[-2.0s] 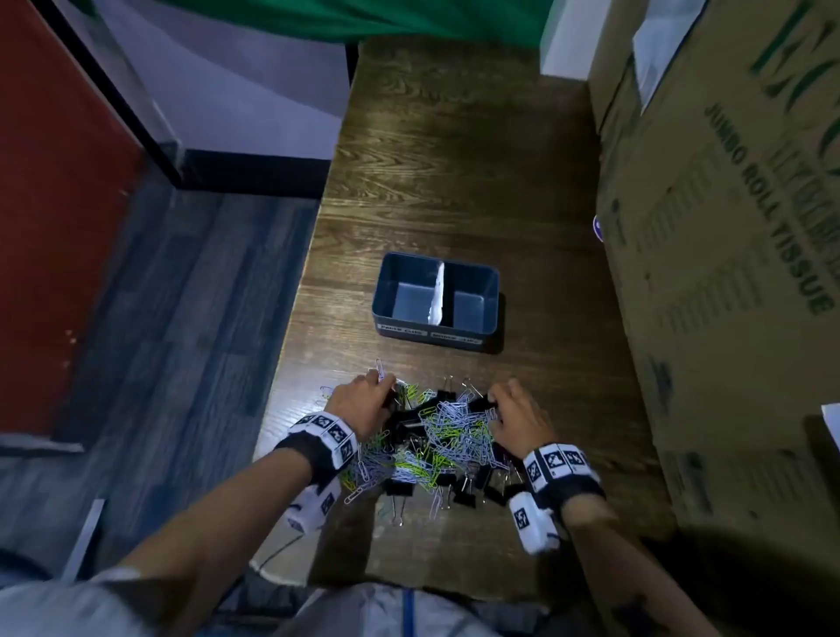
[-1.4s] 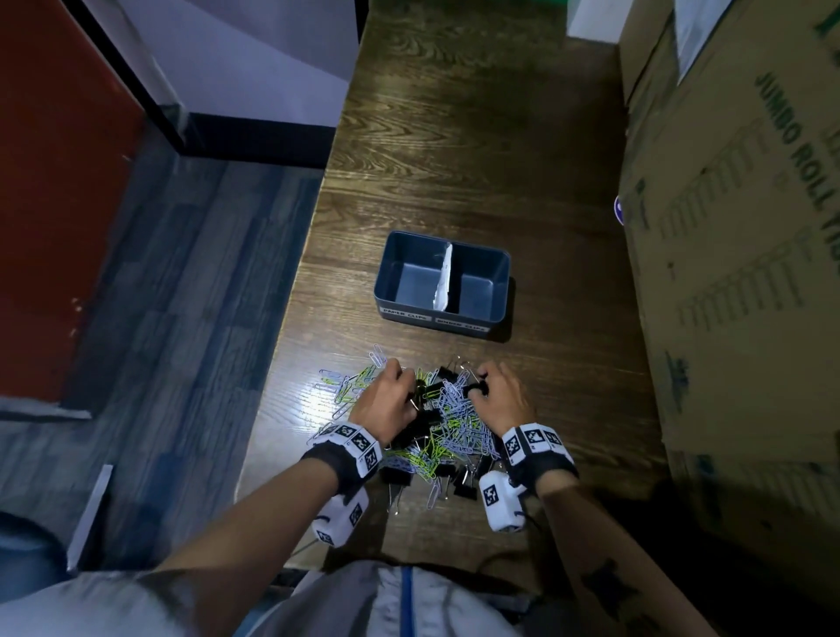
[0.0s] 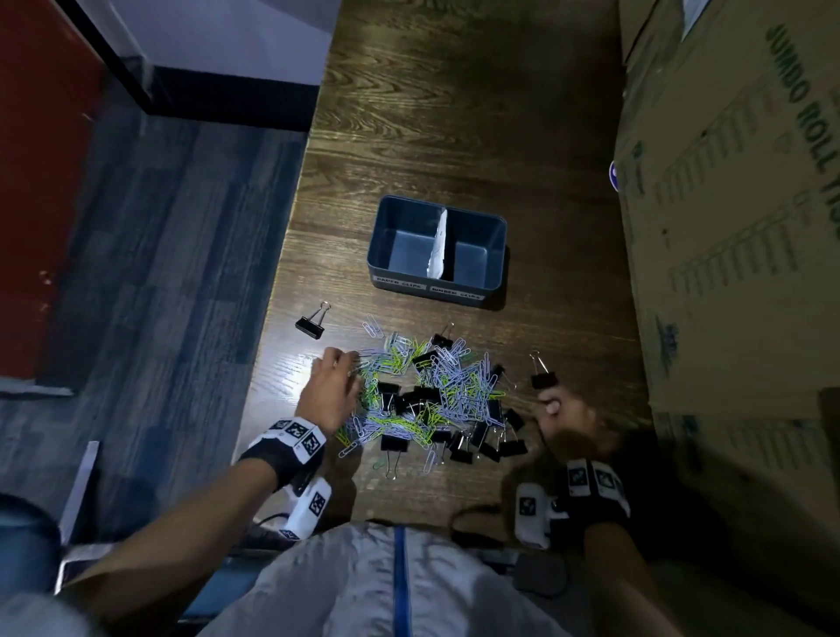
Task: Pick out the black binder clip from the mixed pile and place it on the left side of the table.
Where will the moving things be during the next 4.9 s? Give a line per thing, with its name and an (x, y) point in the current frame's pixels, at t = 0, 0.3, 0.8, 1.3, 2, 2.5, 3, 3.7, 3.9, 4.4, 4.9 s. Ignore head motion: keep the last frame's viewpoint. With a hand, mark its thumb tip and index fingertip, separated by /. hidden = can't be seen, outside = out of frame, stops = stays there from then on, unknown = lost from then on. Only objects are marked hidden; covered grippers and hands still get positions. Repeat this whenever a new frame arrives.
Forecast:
black binder clip: (388, 389) (400, 398) (412, 393) (304, 362) (288, 366) stops
black binder clip: (512, 448) (512, 447) (498, 421) (549, 401) (562, 398) stops
black binder clip: (513, 419) (513, 419) (513, 419) (513, 419) (513, 419) (497, 433) (497, 429) (561, 396) (560, 404) (548, 409) (548, 409)
black binder clip: hidden hidden hidden hidden hidden (414, 422) (416, 410) (367, 379) (343, 390) (398, 385) (378, 392)
left hand: (361, 378)/(357, 358) (397, 411)/(402, 383) (405, 397)/(411, 384) (311, 372)/(318, 363) (332, 430)/(320, 405) (344, 397)/(338, 369) (418, 446)/(421, 414) (371, 387)/(384, 371) (353, 396)/(358, 387) (400, 378)/(399, 370) (363, 387)/(363, 386)
right hand: (537, 409)/(539, 399) (507, 467)/(510, 423) (494, 439)/(501, 414) (531, 415)/(537, 396) (499, 449)/(521, 420) (489, 442)/(496, 405) (485, 439)/(490, 415) (546, 401)/(548, 390) (548, 412)/(549, 401) (409, 402)/(417, 382) (385, 414)/(383, 395)

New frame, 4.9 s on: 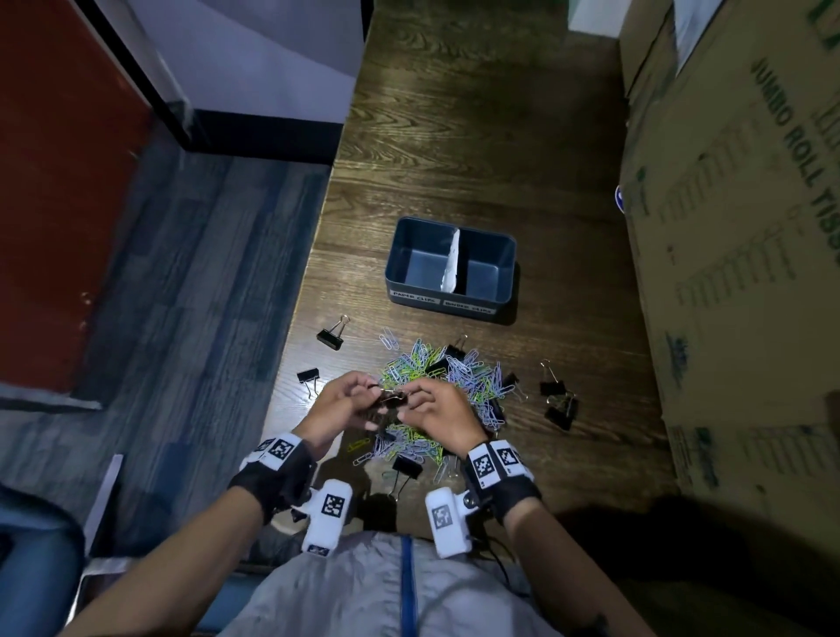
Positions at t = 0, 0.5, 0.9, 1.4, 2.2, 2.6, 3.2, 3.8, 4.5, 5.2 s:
black binder clip: (392, 398) (313, 410) (319, 413) stops
black binder clip: (407, 466) (407, 466) (407, 465) (431, 443) (363, 371) (333, 352) (328, 358) stops
black binder clip: hidden (482, 437) (488, 444) (488, 437) (558, 408) (560, 410) hidden hidden hidden hidden
black binder clip: (455, 352) (455, 352) (455, 352) (455, 352) (455, 352) (455, 352) (460, 352) (455, 360) (393, 371) (328, 383)
black binder clip: (509, 381) (509, 381) (509, 381) (509, 381) (509, 381) (509, 381) (514, 378) (519, 397) (557, 404) hidden
left hand: (379, 392)/(379, 391) (307, 406)/(301, 402) (385, 491)/(401, 446) (420, 474)/(437, 451) (371, 374)/(363, 361) (341, 359)/(332, 348) (430, 372)/(469, 339) (437, 369)/(447, 355) (339, 368)/(350, 366) (379, 409)/(394, 378)
right hand: (400, 419)/(398, 400) (479, 447)/(481, 437) (474, 486)/(492, 449) (471, 451)/(490, 425) (550, 415)/(552, 406) (556, 423)/(553, 405) (518, 413)/(490, 368) (520, 409)/(511, 395) (559, 412)/(543, 392) (487, 469)/(497, 457)

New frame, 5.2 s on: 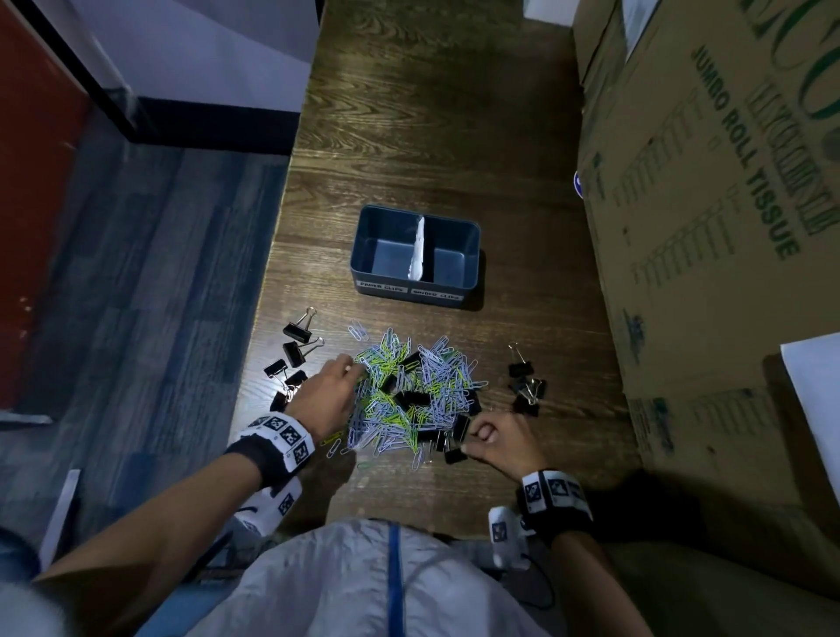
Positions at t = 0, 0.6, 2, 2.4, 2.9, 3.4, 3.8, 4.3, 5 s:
black binder clip: (406, 399) (420, 385) (337, 337) stops
black binder clip: (459, 427) (463, 429) (483, 413) (508, 382) (516, 381) hidden hidden hidden hidden
black binder clip: hidden hidden (392, 382) (403, 381) (403, 376) (368, 356) (309, 359) (313, 358) (318, 358)
black binder clip: (455, 456) (455, 456) (455, 456) (455, 456) (455, 456) (465, 461) (509, 401) (522, 380) hidden
left hand: (351, 401)/(365, 370) (408, 416)/(428, 384) (385, 392)/(388, 368) (390, 395)/(395, 373) (397, 387)/(394, 379) (360, 365)/(357, 358) (304, 365)/(296, 365) (368, 368)/(368, 352) (402, 379)/(422, 349)
right hand: (461, 453)/(470, 440) (443, 448)/(457, 422) (469, 426)/(481, 404) (497, 390)/(502, 375) (508, 397)/(509, 381) (459, 471)/(460, 458) (504, 406)/(496, 397) (516, 388)/(514, 377) (470, 404)/(476, 392)

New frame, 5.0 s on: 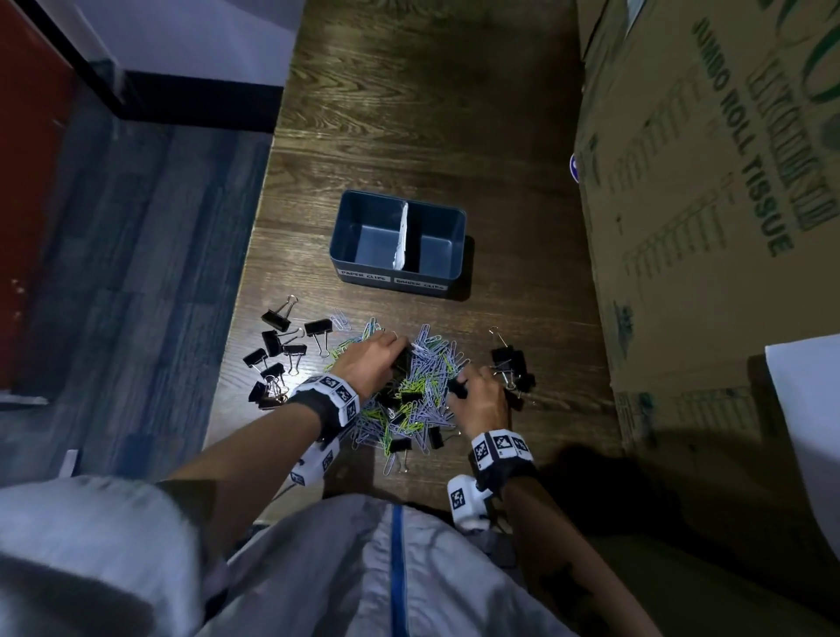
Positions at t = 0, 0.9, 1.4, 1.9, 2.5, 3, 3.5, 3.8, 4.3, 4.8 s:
black binder clip: (457, 389) (483, 359) (538, 364) stops
black binder clip: (402, 355) (366, 358) (350, 358) (278, 357) (282, 359) stops
black binder clip: hidden hidden (388, 402) (388, 402) (388, 402) (401, 393) (356, 373) (276, 408) (264, 402) (264, 402)
black binder clip: (434, 437) (434, 437) (434, 437) (434, 437) (434, 437) (422, 435) (433, 419) (432, 428) (446, 416) (525, 387)
left hand: (384, 370)/(405, 340) (375, 369)/(377, 362) (357, 366)/(356, 352) (273, 363)/(275, 351) (327, 385)/(330, 370) (389, 418)/(404, 393) (350, 385)/(356, 372) (278, 419)/(282, 409) (331, 415)/(341, 400) (424, 415)/(424, 385)
right hand: (452, 396)/(459, 384) (477, 375)/(482, 361) (529, 373)/(540, 364) (475, 410)/(473, 399) (439, 448)/(447, 425) (420, 450)/(429, 423) (429, 434)/(432, 413) (421, 444)/(429, 425) (432, 430)/(441, 407) (510, 391)/(519, 382)

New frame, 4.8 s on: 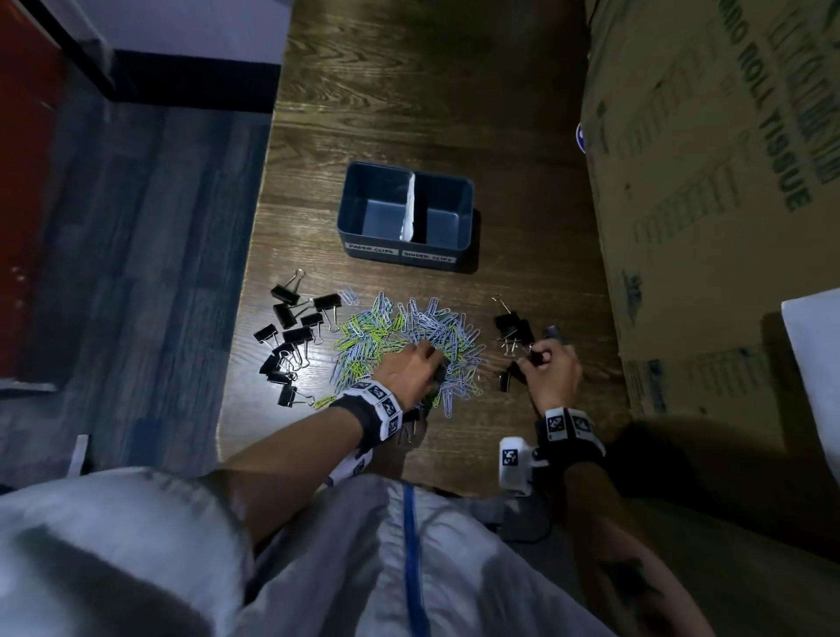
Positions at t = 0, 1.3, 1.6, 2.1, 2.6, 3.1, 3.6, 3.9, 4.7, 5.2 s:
black binder clip: (535, 357) (557, 387) stops
black binder clip: (437, 372) (291, 399) (286, 398) stops
black binder clip: (412, 415) (420, 397) (484, 366) (531, 359) hidden hidden hidden hidden hidden hidden
left hand: (435, 386)/(435, 357) (289, 411)/(290, 401) (277, 428)/(285, 415) (301, 391)/(305, 384) (370, 406)/(383, 367) (405, 393)/(386, 343) (412, 350)/(402, 315) (403, 341)/(388, 301) (353, 413)/(362, 407) (377, 450)/(408, 424)
right hand: (520, 362)/(529, 352) (419, 420)/(417, 395) (484, 379)/(484, 365) (526, 371)/(523, 353) (453, 402)/(442, 376) (422, 382)/(442, 343) (418, 367)/(432, 326) (427, 380)/(423, 357) (433, 400)/(418, 394) (440, 403)/(412, 391)

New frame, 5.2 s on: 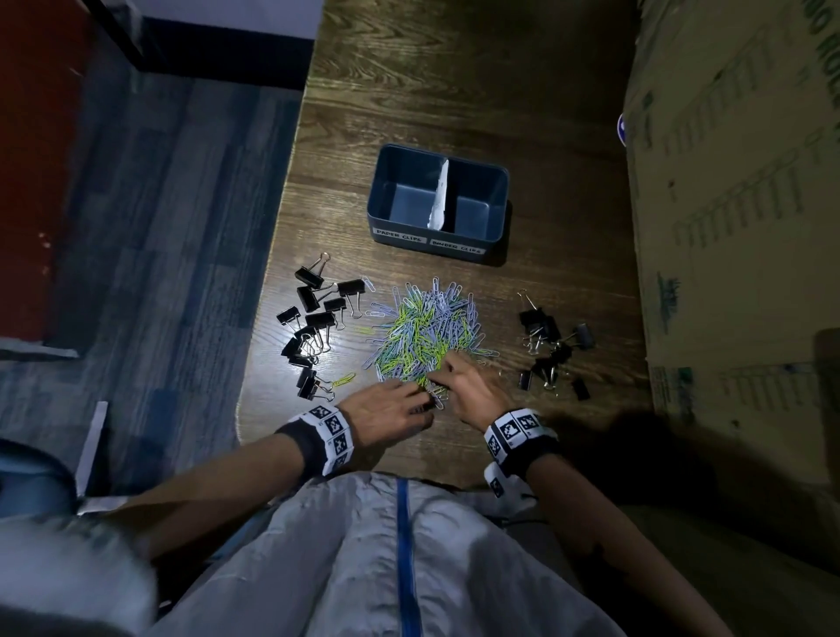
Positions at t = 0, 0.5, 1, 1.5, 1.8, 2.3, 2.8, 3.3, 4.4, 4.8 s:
small black binder clip: (443, 380) (449, 378) (519, 340) (532, 351) hidden hidden hidden hidden hidden hidden
pile of coloured paper clips: (427, 336) (424, 341) (427, 343) (427, 341) (425, 338) (424, 337) (427, 337) (423, 334) (426, 347) (421, 353)
left hand: (393, 440)/(427, 416) (368, 402)/(368, 378) (366, 383)/(375, 378) (397, 426)/(413, 393) (382, 434)/(423, 403) (409, 418)/(426, 383) (444, 380)/(455, 337) (449, 408)/(470, 369) (431, 336)/(411, 301) (394, 372)/(373, 329)
right hand: (459, 396)/(432, 383) (447, 390)/(444, 379) (511, 351)/(507, 332) (526, 359)/(519, 341) (466, 379)/(462, 358) (465, 352)/(483, 333) (507, 382)/(499, 365) (500, 367)/(497, 346) (426, 312)/(431, 283) (389, 341)/(387, 312)

